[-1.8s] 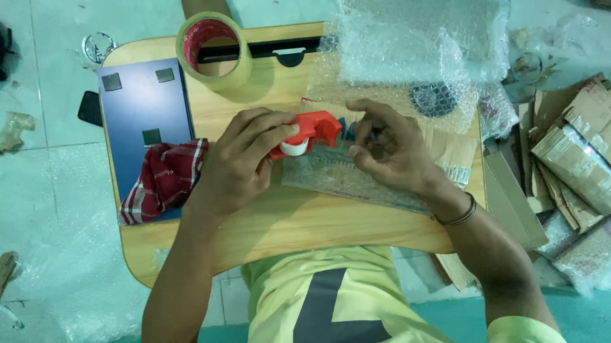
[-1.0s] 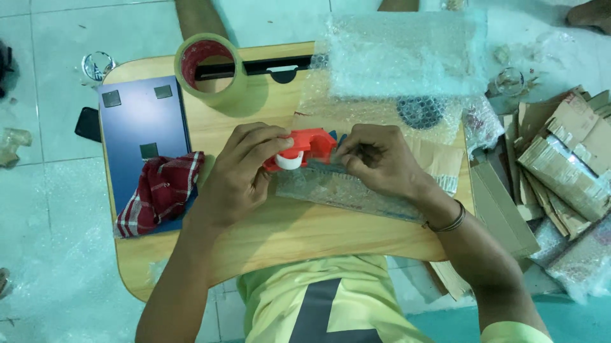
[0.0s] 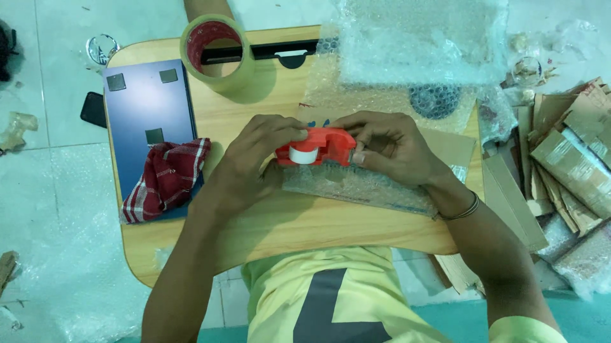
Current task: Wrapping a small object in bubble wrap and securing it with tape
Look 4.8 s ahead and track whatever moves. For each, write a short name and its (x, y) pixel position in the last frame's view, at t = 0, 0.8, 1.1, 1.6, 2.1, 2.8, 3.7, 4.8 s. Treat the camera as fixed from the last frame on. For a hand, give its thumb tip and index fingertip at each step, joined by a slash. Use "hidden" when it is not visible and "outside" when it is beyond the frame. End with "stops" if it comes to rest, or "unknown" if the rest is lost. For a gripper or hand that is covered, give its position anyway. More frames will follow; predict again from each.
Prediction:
red tape dispenser: (315, 147) (317, 157) (317, 157) (318, 157) (287, 135) (241, 124) (232, 130) (232, 130)
strip of clear tape: hidden hidden hidden hidden (354, 153) (358, 142) (354, 144) (314, 162)
left hand: (280, 149)/(307, 132) (286, 162)/(307, 141) (294, 160)/(307, 142) (300, 167)/(308, 142) (273, 151)/(268, 116) (220, 141)/(228, 102) (354, 139)/(350, 133) (301, 169)/(302, 165)
right hand: (353, 155)/(360, 158) (358, 167)/(361, 169) (359, 170)/(363, 168) (362, 168)/(363, 168) (378, 157)/(370, 163) (360, 151)/(361, 124) (355, 153)/(399, 70) (333, 192)/(323, 138)

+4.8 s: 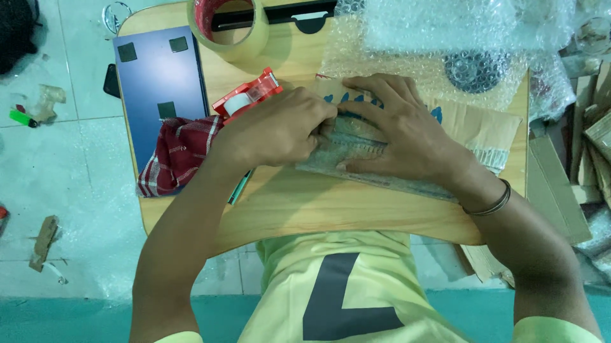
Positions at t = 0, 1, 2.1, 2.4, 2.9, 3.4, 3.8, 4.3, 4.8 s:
red tape dispenser: (247, 95) (247, 95) (247, 95) (247, 95) (247, 95) (247, 95) (247, 95) (251, 96) (313, 108)
strip of clear tape: (327, 133) (325, 115) (305, 117) stops
left hand: (314, 140)/(315, 136) (312, 117)/(320, 95) (345, 340)/(375, 287) (309, 304)/(328, 260) (257, 134)/(259, 123) (301, 177)/(293, 165) (280, 142)/(269, 142) (225, 107)/(227, 86) (286, 122)/(289, 104)
right hand: (348, 166)/(340, 107) (343, 168)/(344, 93) (352, 157)/(363, 69) (350, 158)/(362, 66) (349, 161)/(362, 67) (348, 158)/(363, 63) (348, 158)/(365, 61) (350, 142)/(356, 98) (332, 139)/(342, 121)

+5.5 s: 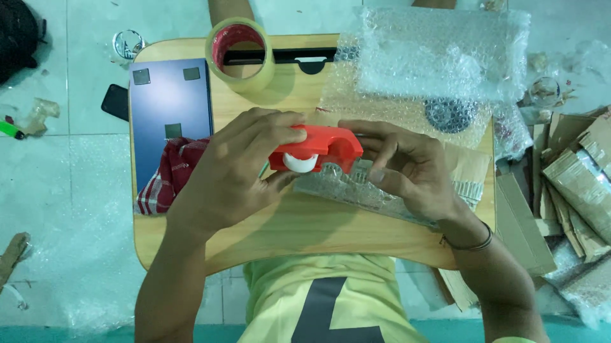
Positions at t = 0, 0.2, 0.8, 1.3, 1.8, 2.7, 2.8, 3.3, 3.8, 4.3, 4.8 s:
red tape dispenser: (316, 149) (318, 150) (322, 163) (316, 157) (245, 126) (246, 138) stops
strip of clear tape: hidden hidden hidden (373, 178) (364, 171) (370, 172) (385, 174) (397, 188) (393, 177) (393, 157) (391, 160)
left hand: (292, 180)/(304, 133) (293, 179)/(307, 136) (305, 188)/(307, 145) (308, 190)/(298, 139) (261, 146)/(228, 115) (367, 177)/(365, 178) (377, 178)/(373, 178) (392, 191)/(387, 190) (379, 173)/(381, 176) (389, 154)/(391, 147) (387, 153)/(395, 140)
right hand: (370, 181)/(379, 177) (373, 180)/(383, 177) (369, 193)/(389, 190) (388, 185)/(421, 188) (373, 183)/(369, 171) (370, 192)/(385, 180) (386, 193)/(438, 109) (404, 194)/(410, 156) (405, 194)/(408, 155) (400, 192)/(408, 156) (400, 189)/(411, 155)

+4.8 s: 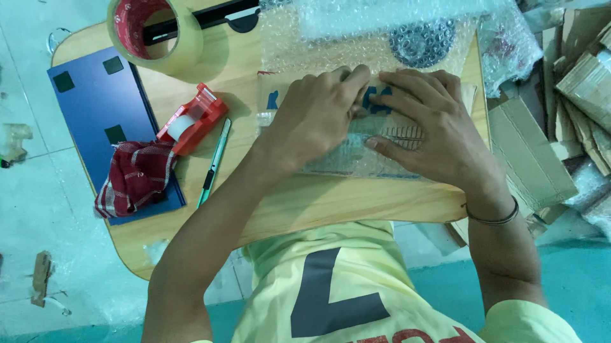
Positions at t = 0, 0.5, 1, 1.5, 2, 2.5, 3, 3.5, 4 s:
red tape dispenser: (192, 119) (192, 119) (192, 119) (206, 110) (246, 95) (241, 99) (238, 98) (246, 108) (252, 106)
left hand: (352, 105)/(357, 88) (334, 150)/(364, 89) (257, 139)/(271, 133) (196, 122)/(175, 102) (222, 112)/(208, 79) (233, 124)/(204, 82) (215, 129)/(194, 80) (239, 141)/(204, 82) (238, 119)/(226, 85)
right hand: (371, 146)/(376, 103) (372, 146)/(374, 97) (374, 144)/(375, 100) (324, 118)/(321, 119) (269, 123)/(277, 102) (287, 123)/(308, 117) (304, 109)/(319, 104) (304, 107)/(324, 101) (309, 103)/(329, 105)

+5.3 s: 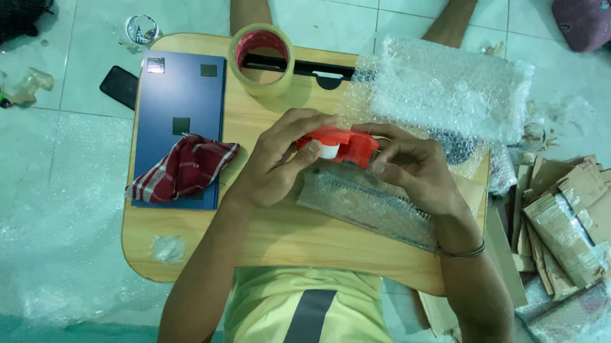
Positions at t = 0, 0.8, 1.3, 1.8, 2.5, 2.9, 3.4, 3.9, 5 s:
red tape dispenser: (338, 147) (337, 144) (340, 149) (336, 150) (335, 152) (336, 149) (337, 153) (335, 155) (335, 161)
left hand: (321, 140)/(338, 119) (339, 157)/(343, 135) (335, 154)/(341, 145) (335, 156)/(340, 149) (336, 159)/(339, 149) (337, 154)/(341, 146) (338, 160)/(340, 150) (339, 163)/(339, 150) (339, 169)/(338, 156)
right hand: (377, 167)/(374, 171) (378, 165)/(376, 169) (381, 172)/(371, 175) (382, 182)/(371, 175) (371, 173)/(373, 175) (371, 175)/(372, 176) (370, 178)/(376, 178) (369, 180)/(375, 181) (370, 185)/(370, 184)

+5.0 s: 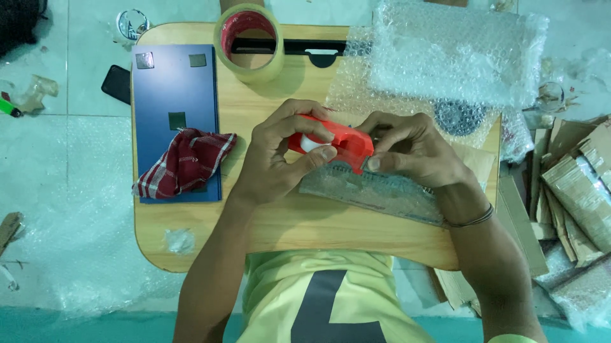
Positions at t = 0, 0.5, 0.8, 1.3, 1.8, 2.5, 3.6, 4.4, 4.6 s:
red tape dispenser: (331, 142) (326, 146) (317, 129) (275, 102) (269, 114) stops
strip of clear tape: hidden (370, 149) (373, 142) (377, 127) (387, 137) (478, 178) (448, 190) (452, 167) (457, 166)
left hand: (334, 149)/(332, 136) (325, 142)/(325, 130) (320, 144)/(318, 115) (294, 120)/(262, 56) (404, 154)/(396, 110) (476, 183)/(471, 175) (440, 190)/(441, 188) (437, 170)/(456, 158) (440, 169)/(460, 159)
right hand: (372, 164)/(372, 163) (376, 150)/(373, 157) (379, 137)/(371, 142) (386, 139)/(384, 122) (385, 145)/(399, 117) (440, 214)/(464, 166) (436, 207)/(459, 156) (431, 201)/(469, 148) (432, 201)/(470, 149)

